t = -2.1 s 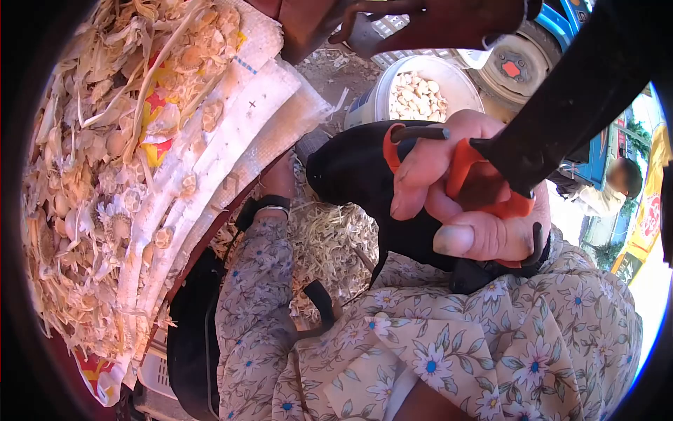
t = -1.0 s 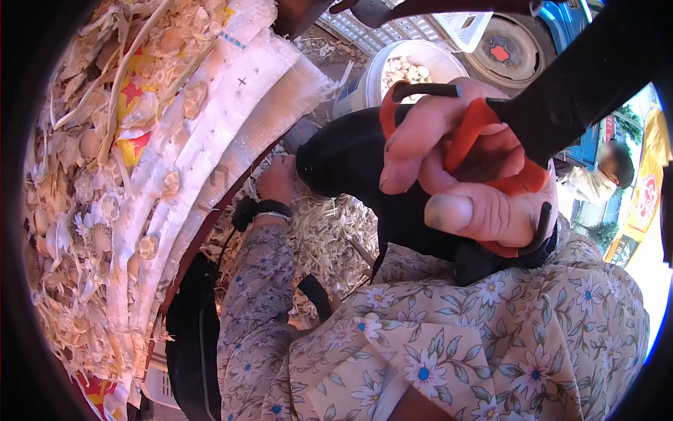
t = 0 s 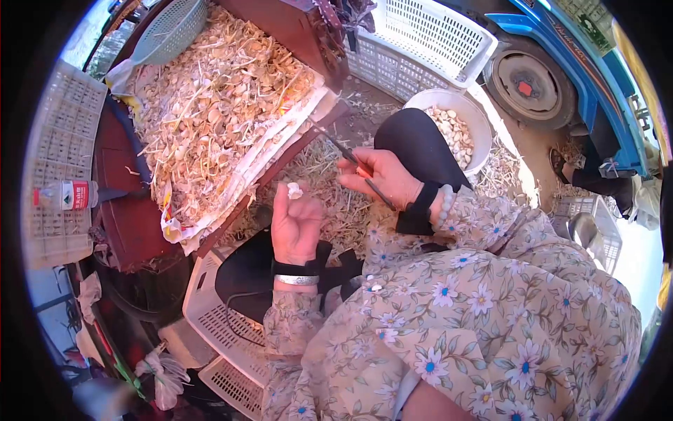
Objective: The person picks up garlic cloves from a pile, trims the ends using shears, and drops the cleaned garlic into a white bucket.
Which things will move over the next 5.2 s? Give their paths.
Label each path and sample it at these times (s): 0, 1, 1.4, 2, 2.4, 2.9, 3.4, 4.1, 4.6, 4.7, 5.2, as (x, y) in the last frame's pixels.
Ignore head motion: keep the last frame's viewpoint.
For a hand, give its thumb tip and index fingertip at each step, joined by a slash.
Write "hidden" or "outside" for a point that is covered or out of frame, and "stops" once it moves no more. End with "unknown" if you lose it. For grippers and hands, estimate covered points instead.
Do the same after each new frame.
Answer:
orange-handled shears: (353, 160) (343, 195) (331, 181) (343, 154) (342, 156) (350, 157) (348, 188) (345, 223) (350, 224) (355, 222) (353, 227)
garlic clove: (294, 191) (291, 280) hidden hidden hidden hidden hidden hidden hidden hidden hidden
garlic clove: hidden hidden hidden hidden hidden (262, 169) (335, 206) (345, 233) (288, 236) (292, 237) (305, 242)
left hand: (277, 186)/(290, 185) (279, 276)/(286, 276) (192, 301)/(185, 296) (199, 160)/(183, 155) (193, 137)/(192, 144) (275, 156)/(272, 158) (340, 224)/(323, 200) (347, 237)/(343, 223) (290, 242)/(280, 222) (295, 241)/(287, 226) (313, 245)/(300, 233)
right hand: (341, 182)/(347, 169) (341, 206)/(344, 223) (326, 195)/(330, 204) (336, 159)/(337, 176) (338, 161)/(336, 178) (341, 167)/(338, 174) (336, 220)/(329, 206) (357, 241)/(363, 221) (365, 250)/(369, 214) (368, 249)/(374, 212) (366, 252)/(372, 221)

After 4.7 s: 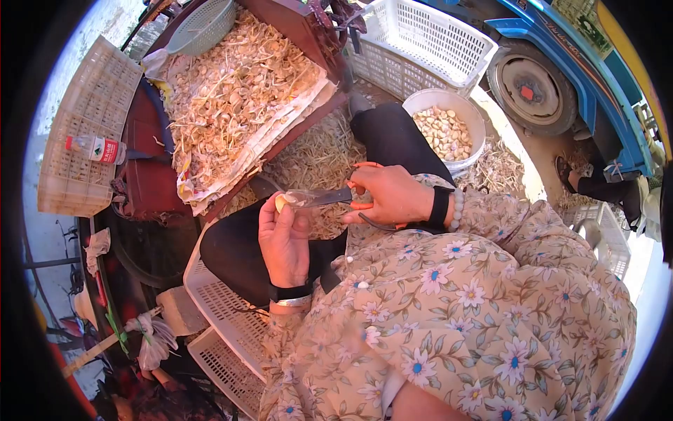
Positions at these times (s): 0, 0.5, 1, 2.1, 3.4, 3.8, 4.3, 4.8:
orange-handled shears: (342, 196) (340, 201) (348, 187) (371, 163) (339, 161) (353, 192) (356, 179) (329, 230)
garlic clove: (283, 202) (293, 208) (310, 218) hidden hidden hidden hidden hidden
garlic clove: hidden hidden hidden hidden (290, 169) (302, 190) (330, 203) (325, 204)
left hand: (284, 206)/(280, 193) (299, 211)/(290, 200) (310, 217)/(300, 207) (205, 246)/(200, 241) (294, 173)/(292, 158) (299, 191)/(300, 177) (323, 204)/(327, 190) (321, 204)/(326, 199)
right hand: (351, 221)/(361, 189) (349, 224)/(359, 199) (351, 191)/(360, 221) (370, 170)/(368, 193) (348, 184)/(359, 154) (360, 219)/(379, 196) (343, 210)/(348, 191) (341, 238)/(349, 218)

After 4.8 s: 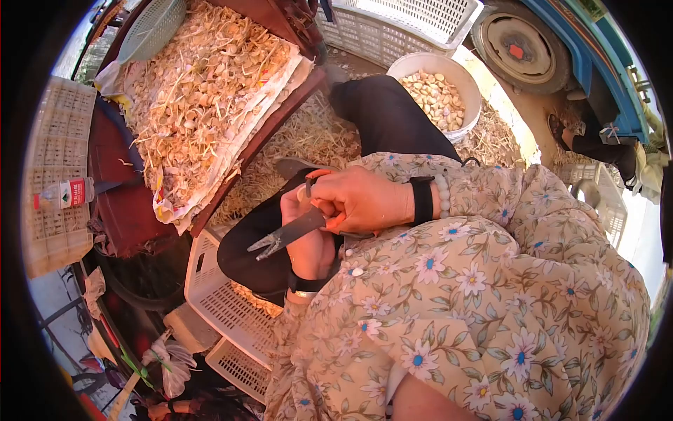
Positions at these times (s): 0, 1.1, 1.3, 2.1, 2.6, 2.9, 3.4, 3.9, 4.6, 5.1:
orange-handled shears: (311, 221) (323, 135) (322, 140) (324, 144) (330, 162) (341, 168) (354, 175) (352, 191) (340, 160) (339, 159)
garlic clove: hidden hidden hidden (274, 174) (280, 185) (294, 192) (306, 198) (303, 199) (343, 203) (340, 204)
left hand: (300, 194)/(305, 188) (187, 130)/(191, 116) (183, 134)/(177, 129) (284, 175)/(270, 165) (293, 185)/(287, 171) (307, 190)/(304, 178) (317, 195)/(315, 183) (327, 196)/(328, 187) (335, 195)/(339, 184) (330, 192)/(337, 181)
right hand: (326, 228)/(331, 206) (322, 150)/(336, 142) (321, 155)/(334, 147) (319, 175)/(337, 158) (342, 181)/(351, 153) (355, 185)/(362, 154) (362, 194)/(379, 165) (353, 218)/(371, 192) (343, 199)/(346, 185) (341, 204)/(345, 187)

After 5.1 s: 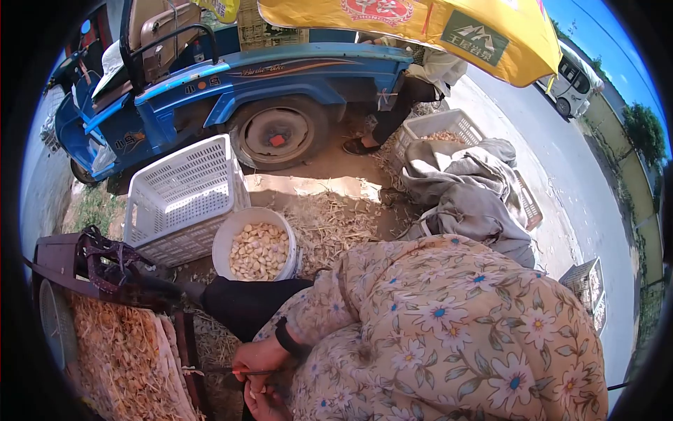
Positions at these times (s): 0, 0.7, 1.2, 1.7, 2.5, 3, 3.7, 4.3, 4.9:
orange-handled shears: (231, 369) (233, 385) (235, 386) (233, 408) (203, 369) (196, 353) (193, 357) stops
garlic clove: (264, 389) hidden hidden (268, 420) hidden hidden hidden hidden hidden
left hand: (249, 390)/(249, 378) (251, 390)/(252, 391) (271, 393)/(258, 386) (277, 412)/(262, 408) outside (146, 390)/(141, 390) (149, 394)/(139, 387) outside (153, 401)/(144, 394)
right hand: (260, 392)/(253, 380) (264, 393)/(256, 381) (268, 394)/(255, 385) (268, 420)/(253, 409) (210, 382)/(221, 374) (198, 363)/(212, 366) (196, 367)/(214, 368) stops

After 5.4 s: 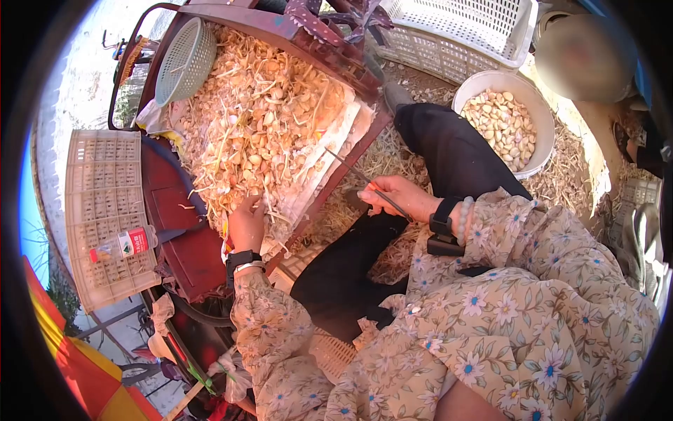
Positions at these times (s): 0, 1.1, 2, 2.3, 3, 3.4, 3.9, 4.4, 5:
orange-handled shears: (366, 180) (362, 185) (362, 201) (363, 237) (380, 277) (358, 250) (367, 200) (368, 186) (369, 170)
garlic clove: hidden hidden (298, 230) (332, 251) (345, 298) (316, 323) (339, 249) hidden hidden
left hand: (262, 205)/(254, 196) (253, 175)/(243, 170) (291, 237)/(287, 221) (323, 255)/(324, 236) (353, 303)/(323, 269) (318, 321)/(300, 302) (337, 243)/(334, 225) (419, 70)/(419, 58) (273, 118)/(266, 104)
right hand: (361, 192)/(370, 202) (357, 197)/(373, 207) (363, 225)/(377, 215) (370, 260)/(375, 239) (400, 296)/(394, 261) (360, 272)/(377, 268) (365, 211)/(380, 225) (376, 170)/(382, 196) (363, 175)/(368, 193)

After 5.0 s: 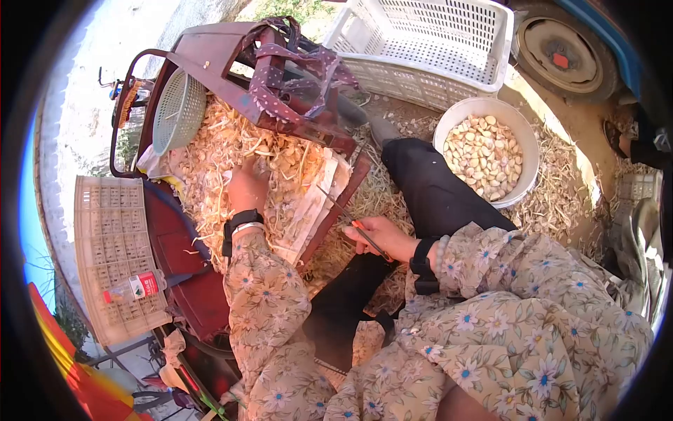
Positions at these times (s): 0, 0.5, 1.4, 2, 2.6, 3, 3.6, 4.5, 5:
orange-handled shears: (351, 221) (354, 225) (345, 248) (350, 264) (366, 284) (366, 274) (365, 265) (536, 120) (352, 248)
garlic clove: hidden hidden (301, 256) (311, 283) (330, 299) (350, 305) (367, 303) (476, 180) hidden
left hand: (262, 173)/(255, 160) (264, 200)/(257, 190) (301, 259)/(293, 252) (319, 284)/(314, 265) (338, 299)/(337, 286) (355, 305)/(352, 290) (368, 303)/(370, 280) (483, 185)/(488, 179) (256, 244)/(257, 239)
right hand: (345, 228)/(353, 242) (347, 234)/(358, 244) (351, 269)/(365, 250) (366, 278)/(366, 249) (381, 305)/(388, 272) (362, 290)/(382, 289) (364, 296)/(362, 280) (510, 136)/(514, 123) (354, 269)/(362, 257)

